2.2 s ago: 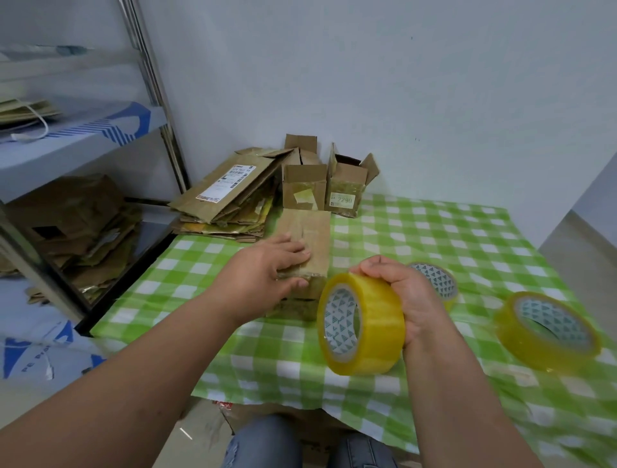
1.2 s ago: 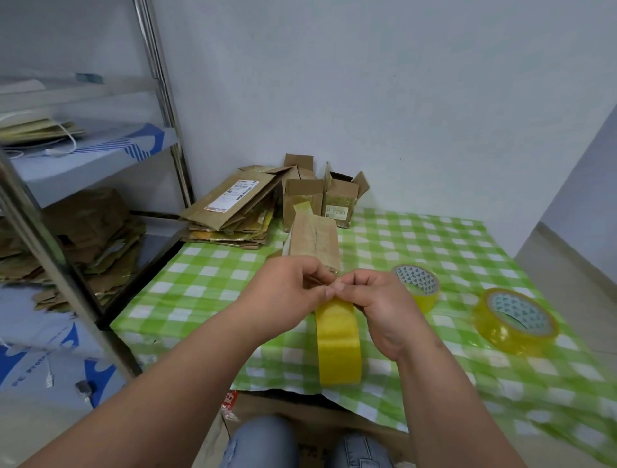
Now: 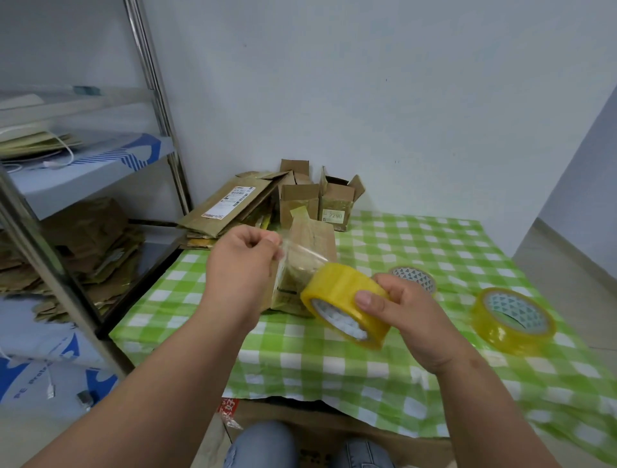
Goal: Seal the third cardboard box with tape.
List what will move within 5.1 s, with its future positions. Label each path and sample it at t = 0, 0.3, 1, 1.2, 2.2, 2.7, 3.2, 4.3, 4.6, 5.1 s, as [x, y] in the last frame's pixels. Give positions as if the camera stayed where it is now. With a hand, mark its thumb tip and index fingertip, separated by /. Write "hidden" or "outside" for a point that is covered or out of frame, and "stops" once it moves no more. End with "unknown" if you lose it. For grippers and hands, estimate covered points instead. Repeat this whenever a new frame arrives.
small AKF cardboard box: [305, 263] [305, 263] [305, 263] [305, 263] [305, 263] [305, 263] [305, 262] [296, 260] [296, 261] [309, 252]
yellow packing tape roll: [345, 305] [378, 293] [393, 293] [393, 299] [360, 304] [352, 308] [340, 308] [335, 312] stops
left hand: [270, 234]/[276, 240] [266, 230]/[270, 231] [258, 252]/[255, 255] [261, 255]/[254, 259] [263, 288]/[262, 296] [262, 266]/[270, 282] [281, 263]/[278, 251] [269, 273]/[275, 257] [270, 272]/[276, 254] [273, 255]/[275, 248]
right hand: [359, 295]/[367, 310] [400, 268]/[395, 282] [371, 260]/[379, 267] [367, 264]/[380, 275] [329, 267]/[347, 273] [332, 266]/[328, 272] [313, 274]/[321, 278] [315, 278]/[320, 282] [315, 272]/[321, 279] [317, 265]/[325, 276]

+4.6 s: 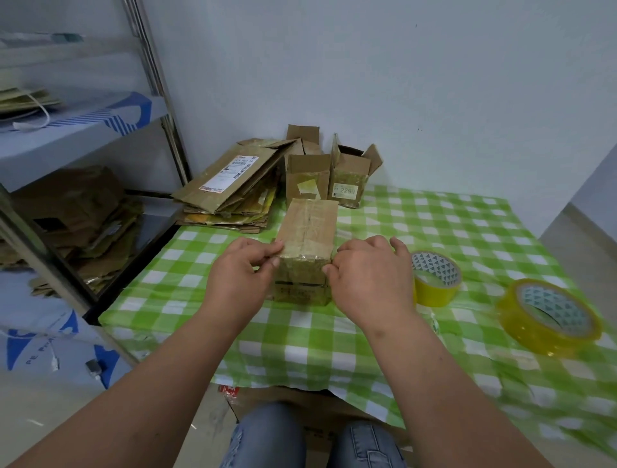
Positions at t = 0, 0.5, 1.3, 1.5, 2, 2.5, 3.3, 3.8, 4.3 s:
small AKF cardboard box: [305, 252] [319, 241] [332, 235] [337, 230] [335, 230] [334, 233] [330, 232] [326, 228] [325, 225]
yellow packing tape roll: [347, 306] [348, 307] [344, 302] [325, 296] [311, 293] [309, 298] stops
green utility knife: [385, 269] [385, 269] [385, 269] [385, 269] [385, 269] [385, 269] [356, 275] [359, 238] [332, 232]
left hand: [274, 257]/[280, 237] [277, 238]/[280, 230] [316, 253]/[295, 219] [309, 238]/[297, 211] [299, 230]/[293, 211] [300, 243]/[288, 209] [302, 255]/[287, 217] [295, 247]/[285, 220] [302, 252]/[301, 230]
right hand: [325, 260]/[332, 265] [328, 253]/[336, 264] [328, 295]/[338, 249] [311, 292]/[324, 247] [313, 288]/[317, 250] [328, 294]/[325, 254] [368, 289]/[365, 281] [355, 250]/[361, 241] [325, 237]/[323, 210]

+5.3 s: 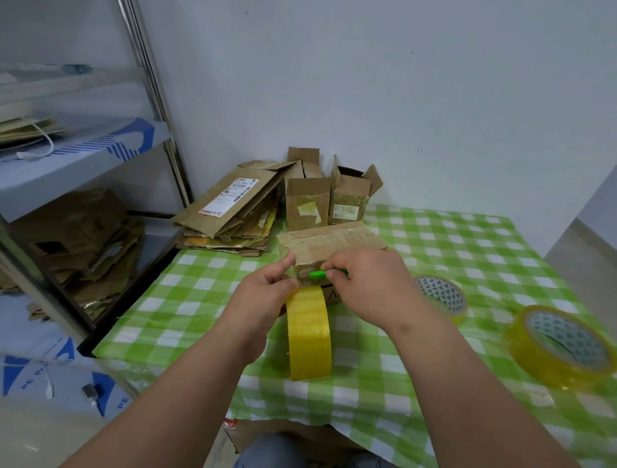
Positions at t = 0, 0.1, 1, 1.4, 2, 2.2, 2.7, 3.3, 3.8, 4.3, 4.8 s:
green utility knife: [322, 275] [321, 275] [315, 278] [320, 276] [333, 285] [349, 300] hidden hidden hidden hidden hidden
left hand: [296, 284]/[297, 256] [296, 284]/[297, 256] [295, 281]/[298, 256] [292, 280]/[297, 255] [294, 283]/[297, 256] [296, 282]/[299, 255] [298, 281]/[301, 254] [301, 281]/[304, 251] [297, 269]/[311, 250] [324, 297]/[312, 251] [323, 299]/[308, 249]
right hand: [329, 264]/[318, 265] [328, 264]/[317, 266] [325, 268]/[316, 271] [328, 266]/[320, 271] [343, 278]/[335, 277] [358, 295]/[355, 288] [309, 276]/[303, 287] [302, 289]/[301, 286] [311, 279]/[305, 281] [318, 276]/[314, 279] [330, 276]/[325, 284]

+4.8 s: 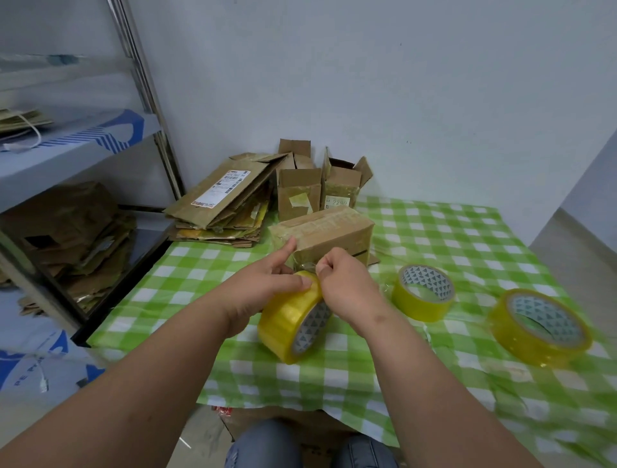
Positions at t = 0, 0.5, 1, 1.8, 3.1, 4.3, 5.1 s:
small AKF cardboard box: [325, 241] [325, 241] [325, 241] [330, 238] [312, 248] [301, 235] [305, 239]
yellow packing tape roll: [294, 317] [293, 320] [303, 318] [328, 298] stops
left hand: [312, 283]/[299, 237] [308, 277]/[303, 234] [312, 264]/[312, 252] [305, 259]/[302, 240] [259, 249]/[272, 228] [246, 249]/[253, 223] [273, 258]/[307, 222]
right hand: [320, 262]/[315, 270] [319, 258]/[314, 263] [334, 240]/[328, 248] [373, 233]/[367, 240] [376, 250]/[371, 253] [381, 246]/[372, 247] [368, 246]/[363, 252]

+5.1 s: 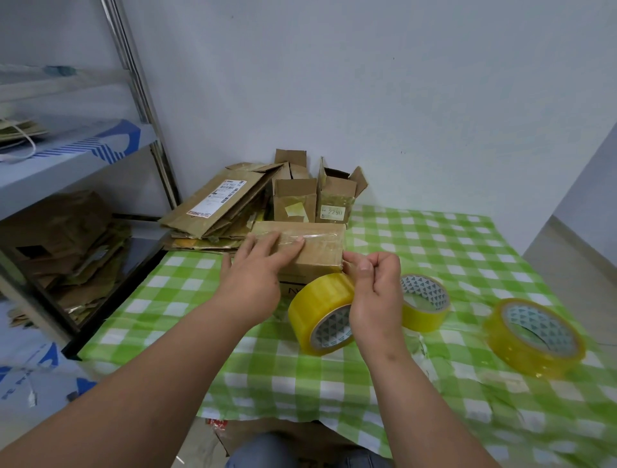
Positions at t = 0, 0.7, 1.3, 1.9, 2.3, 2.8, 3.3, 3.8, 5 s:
small AKF cardboard box: [301, 251] [315, 253] [296, 261] [296, 261] [296, 261] [296, 261] [296, 261] [296, 261] [324, 216]
yellow packing tape roll: [324, 314] [327, 312] [329, 320] [301, 330] [291, 320] [256, 296] [260, 317] [263, 333] [263, 333]
left hand: [268, 269]/[303, 233] [314, 258]/[307, 222] [328, 278]/[334, 265] [300, 289]/[313, 281] [265, 279]/[269, 288] [209, 277]/[215, 287] [213, 313]/[212, 321] [250, 243]/[239, 227] [276, 214]/[272, 197]
right hand: [364, 257]/[359, 263] [376, 257]/[371, 260] [342, 256]/[339, 263] [321, 263]/[341, 232] [279, 297]/[305, 267] [223, 328]/[236, 284] [219, 358]/[234, 323] [350, 255]/[370, 235] [369, 223]/[372, 225]

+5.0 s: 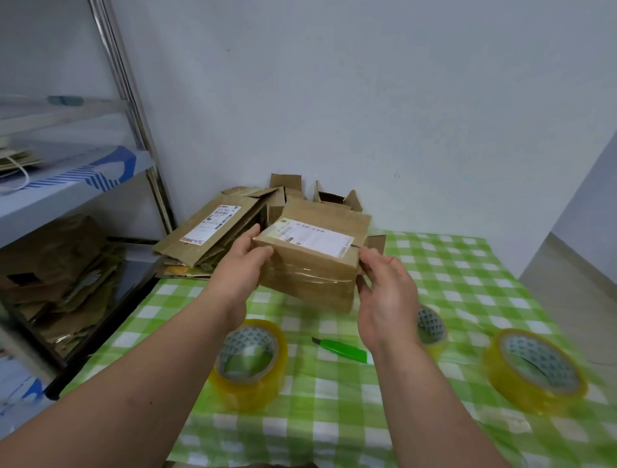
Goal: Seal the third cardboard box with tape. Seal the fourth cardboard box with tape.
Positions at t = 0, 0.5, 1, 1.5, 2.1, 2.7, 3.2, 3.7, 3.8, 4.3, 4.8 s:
small AKF cardboard box: [313, 256] [331, 241] [344, 229] [413, 224] [389, 216] [377, 221] [367, 223] stops
left hand: [268, 245]/[264, 227] [279, 246]/[275, 218] [291, 231]/[296, 213] [402, 237]/[383, 213] [374, 223]/[374, 216] [375, 225]/[367, 190] [361, 235]/[358, 195] [355, 240]/[354, 196] [348, 240]/[349, 198] [248, 251]/[247, 216] [204, 260]/[204, 228]
right hand: [362, 255]/[364, 258] [356, 269]/[360, 241] [358, 251]/[380, 237] [407, 245]/[431, 226] [393, 236]/[405, 223] [386, 233]/[392, 220] [378, 227]/[384, 216] [377, 249]/[399, 237] [375, 248]/[394, 238] [282, 258]/[293, 242] [239, 264]/[245, 246]

